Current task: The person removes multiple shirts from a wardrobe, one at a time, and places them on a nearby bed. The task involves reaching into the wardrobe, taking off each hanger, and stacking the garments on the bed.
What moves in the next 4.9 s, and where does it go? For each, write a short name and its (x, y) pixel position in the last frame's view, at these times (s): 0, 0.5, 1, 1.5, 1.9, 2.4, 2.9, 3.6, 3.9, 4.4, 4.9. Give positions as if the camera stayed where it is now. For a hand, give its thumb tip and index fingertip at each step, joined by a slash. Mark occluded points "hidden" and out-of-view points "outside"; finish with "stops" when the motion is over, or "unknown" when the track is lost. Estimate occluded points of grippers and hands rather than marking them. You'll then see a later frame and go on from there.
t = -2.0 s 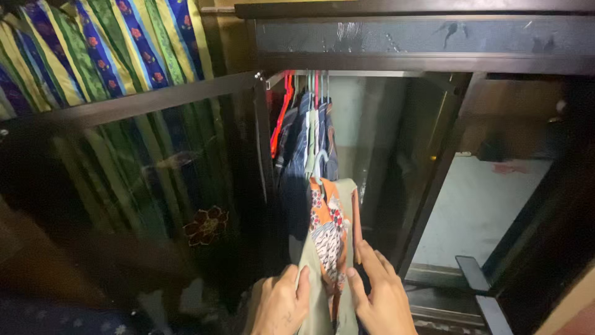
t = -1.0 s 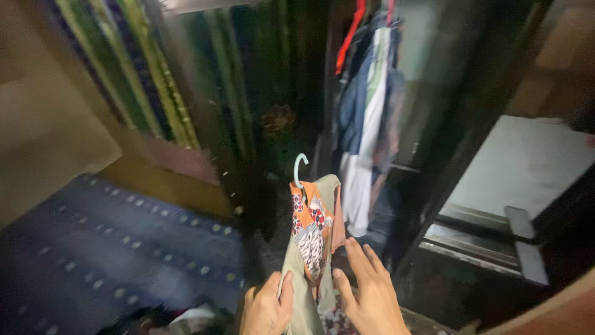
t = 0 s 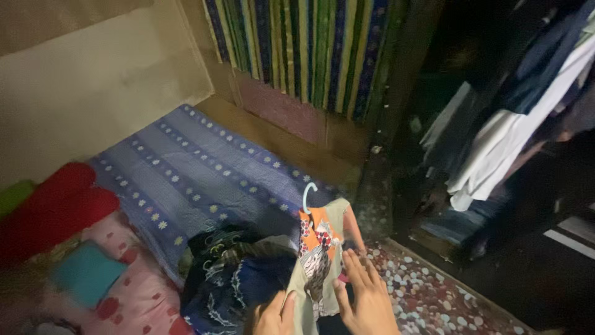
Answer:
olive shirt with orange batik pattern on hanger: (318, 265) (268, 277) (233, 297) (242, 277) (242, 277) (242, 277) hidden hidden hidden hidden hidden
left hand: (293, 295)/(289, 300) (238, 301)/(237, 309) (199, 286)/(191, 284) (247, 294)/(241, 285) (297, 274)/(290, 263) (384, 250)/(376, 237) (460, 233)/(448, 219) (524, 164)/(517, 151) (550, 125)/(543, 116) outside outside
right hand: (338, 283)/(348, 253) (292, 291)/(300, 259) (266, 289)/(273, 262) (287, 288)/(295, 257) (329, 278)/(341, 249) (416, 254)/(431, 229) (497, 238)/(521, 219) (555, 178)/(588, 163) outside outside outside

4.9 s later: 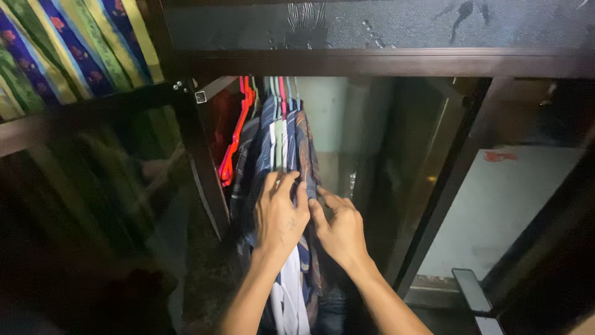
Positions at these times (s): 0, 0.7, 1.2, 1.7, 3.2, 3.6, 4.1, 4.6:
brown and navy patterned shirt on hanger: (310, 172) (305, 164) (302, 157) (313, 169) outside outside outside outside
left hand: (302, 184)/(296, 175) (317, 166)/(303, 174) (308, 167)/(303, 172) (305, 166)/(304, 171) (273, 326)/outside outside outside outside
right hand: (312, 203)/(318, 194) (317, 196)/(316, 186) (321, 198)/(321, 183) (337, 201)/(344, 183) (332, 334)/(347, 304) outside outside outside

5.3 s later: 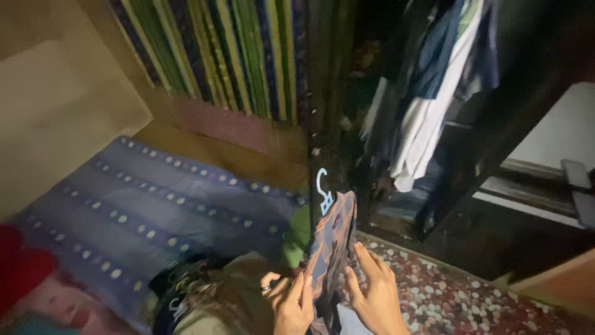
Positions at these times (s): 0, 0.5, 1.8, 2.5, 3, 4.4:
brown and navy patterned shirt on hanger: (332, 256) (277, 288) (216, 321) (258, 278) (258, 278) hidden
left hand: (309, 277)/(305, 273) (254, 316)/(248, 312) (212, 313)/(200, 304) (317, 276)/(306, 259) (398, 241)/(386, 225) (476, 110)/(469, 98)
right hand: (349, 271)/(358, 247) (286, 299)/(292, 272) (250, 305)/(254, 275) (342, 276)/(351, 250) (430, 242)/(444, 221) (494, 118)/(512, 104)

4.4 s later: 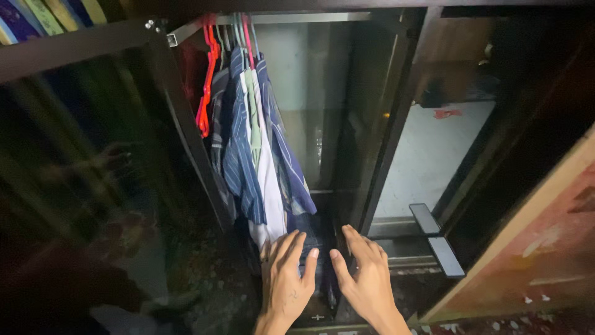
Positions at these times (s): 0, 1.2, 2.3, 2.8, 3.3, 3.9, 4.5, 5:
blue shirt with gray stripes on hanger: (286, 158) (286, 158) (290, 122) (289, 111) (295, 155) (296, 213) (290, 302) outside
left hand: (314, 251)/(302, 234) (304, 123)/(288, 119) (293, 117)/(288, 133) (292, 113)/(287, 125) (283, 164)/(281, 179) (274, 248)/(272, 260) outside outside
right hand: (335, 254)/(347, 228) (317, 145)/(320, 129) (306, 135)/(302, 120) (309, 130)/(302, 116) (318, 173)/(320, 149) (317, 245)/(323, 212) outside/(316, 311) outside

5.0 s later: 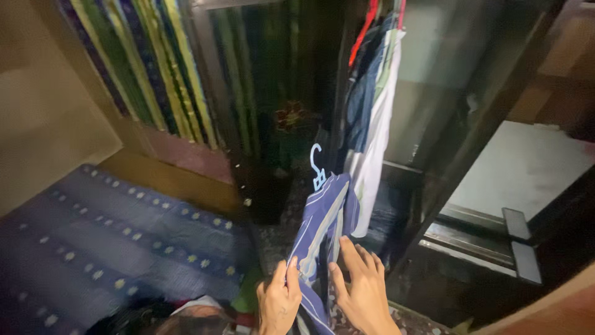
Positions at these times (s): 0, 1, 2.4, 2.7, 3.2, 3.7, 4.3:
blue shirt with gray stripes on hanger: (323, 237) outside outside outside outside outside hidden
left hand: (294, 264)/(293, 270) outside outside outside (279, 308)/(271, 294) (330, 274)/(322, 261) (357, 221)/(349, 211)
right hand: (333, 267)/(344, 239) outside/(215, 322) outside/(186, 328) outside/(233, 317) (306, 310)/(318, 281) (350, 276)/(365, 254) (380, 226)/(397, 208)

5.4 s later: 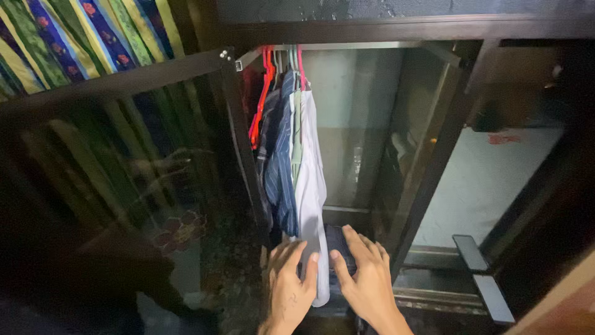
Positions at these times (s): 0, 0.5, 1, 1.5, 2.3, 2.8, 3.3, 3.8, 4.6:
white shirt on pink hanger: (311, 191) (311, 191) (311, 191) (316, 189) (313, 189) (309, 191) (314, 197) (322, 216) (305, 319)
left hand: (316, 256)/(304, 242) (323, 206)/(313, 197) (321, 160)/(313, 151) (326, 139)/(318, 150) (323, 146)/(316, 147) (314, 131)/(308, 146) (317, 134)/(309, 151) (313, 216)/(304, 230) outside
right hand: (335, 255)/(348, 228) (339, 212)/(348, 188) (340, 177)/(347, 156) (339, 162)/(348, 141) (339, 154)/(344, 135) (338, 150)/(344, 132) (346, 159)/(354, 140) (339, 197)/(347, 168) (305, 333)/(307, 313)

